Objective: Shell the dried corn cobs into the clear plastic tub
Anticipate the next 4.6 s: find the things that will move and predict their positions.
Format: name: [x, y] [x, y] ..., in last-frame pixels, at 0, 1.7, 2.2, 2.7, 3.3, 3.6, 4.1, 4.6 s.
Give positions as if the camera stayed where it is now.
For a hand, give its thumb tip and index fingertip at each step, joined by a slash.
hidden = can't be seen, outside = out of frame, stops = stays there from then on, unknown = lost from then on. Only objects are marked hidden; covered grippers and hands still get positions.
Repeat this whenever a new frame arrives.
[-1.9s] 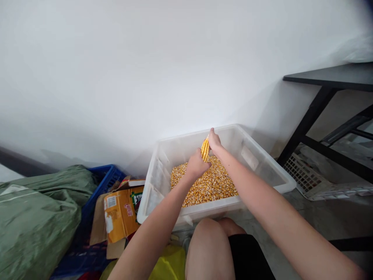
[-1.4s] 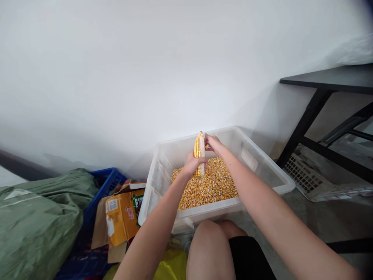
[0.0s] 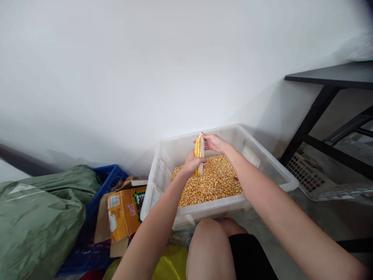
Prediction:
dried yellow corn cob: [200, 153] [191, 151] [190, 152] [186, 159] [187, 158] [189, 159] [178, 156] [183, 159]
left hand: [207, 161]/[202, 152] [185, 140]/[186, 143] [179, 144]/[179, 146] [177, 140]/[181, 146] [181, 144]/[181, 147] [181, 143]/[184, 147] [169, 146]/[170, 150] [174, 146]/[175, 150]
right hand: [201, 136]/[198, 139] [187, 141]/[190, 152] [186, 148]/[195, 154] [180, 145]/[182, 156] [182, 145]/[186, 156] [188, 144]/[186, 154] [179, 150]/[184, 160] [184, 150]/[186, 159]

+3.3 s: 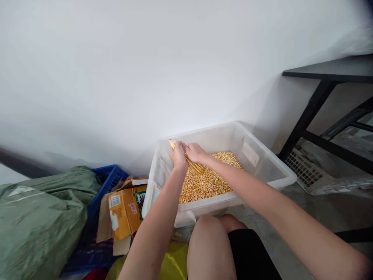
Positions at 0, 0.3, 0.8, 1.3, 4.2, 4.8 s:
dried yellow corn cob: [186, 156] [189, 157] [177, 154] [183, 157] [174, 158] [180, 157]
left hand: [180, 142]/[180, 145] [180, 141]/[183, 145] [168, 145]/[169, 148] [173, 144]/[175, 148] [159, 148]/[163, 151] [169, 143]/[172, 147]
right hand: [182, 143]/[185, 154] [187, 142]/[186, 152] [178, 148]/[183, 158] [183, 148]/[185, 157] [182, 157]/[186, 163] [184, 149]/[186, 156]

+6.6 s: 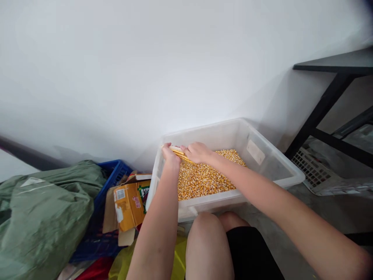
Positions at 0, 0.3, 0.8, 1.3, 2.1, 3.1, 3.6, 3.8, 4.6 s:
dried yellow corn cob: [180, 154] [184, 155] [180, 154] [186, 154] [191, 155] [193, 157] [196, 157] [200, 151] [208, 142]
right hand: [179, 148]/[188, 156] [185, 146]/[191, 157] [178, 151]/[189, 158] [186, 145]/[191, 157] [186, 139]/[189, 149] [186, 143]/[189, 154] [186, 136]/[189, 149] [197, 128]/[196, 142] [214, 123]/[210, 132]

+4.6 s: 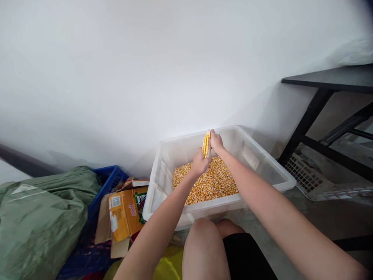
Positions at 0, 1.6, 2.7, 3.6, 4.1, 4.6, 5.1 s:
left hand: [210, 160]/[207, 153] [208, 157]/[204, 150] [208, 160]/[206, 149] [206, 160]/[204, 145] [209, 159]/[209, 145] [208, 157]/[200, 143] [213, 157]/[205, 144]
right hand: [211, 130]/[208, 139] [203, 135]/[201, 139] [210, 128]/[204, 138] unknown

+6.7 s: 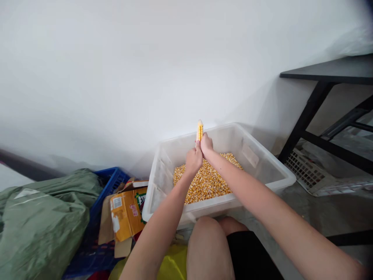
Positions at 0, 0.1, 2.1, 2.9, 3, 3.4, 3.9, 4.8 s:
dried yellow corn cob: [199, 140] [199, 139] [181, 156] [179, 156] [180, 156] [172, 156] [171, 155] [177, 156]
left hand: [200, 143]/[203, 156] [200, 143]/[203, 156] [177, 144]/[174, 146] [173, 144]/[170, 147] [172, 145]/[170, 147] [162, 148]/[162, 152] [163, 147]/[163, 152] [172, 146]/[168, 148]
right hand: [202, 134]/[195, 138] [204, 134]/[197, 138] [183, 143]/[185, 156] [184, 147]/[186, 159] [187, 146]/[189, 157] [177, 147]/[181, 160] [175, 151]/[183, 163] [187, 150]/[188, 158]

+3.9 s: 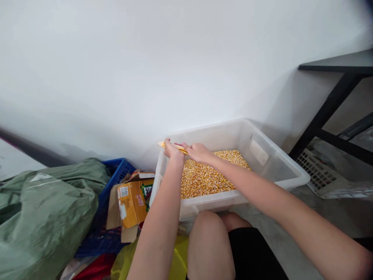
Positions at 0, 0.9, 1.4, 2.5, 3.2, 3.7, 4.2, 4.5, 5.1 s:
dried yellow corn cob: [178, 148] [184, 149] [178, 150] [187, 148] [197, 152] [211, 137] [213, 138] [212, 139] [209, 140]
left hand: [170, 139]/[170, 144] [179, 139]/[175, 141] [172, 140]/[170, 145] [185, 135]/[181, 141] unknown
right hand: [182, 144]/[189, 156] [194, 143]/[195, 151] [183, 146]/[188, 156] [188, 141]/[189, 150] [191, 134]/[192, 149] unknown

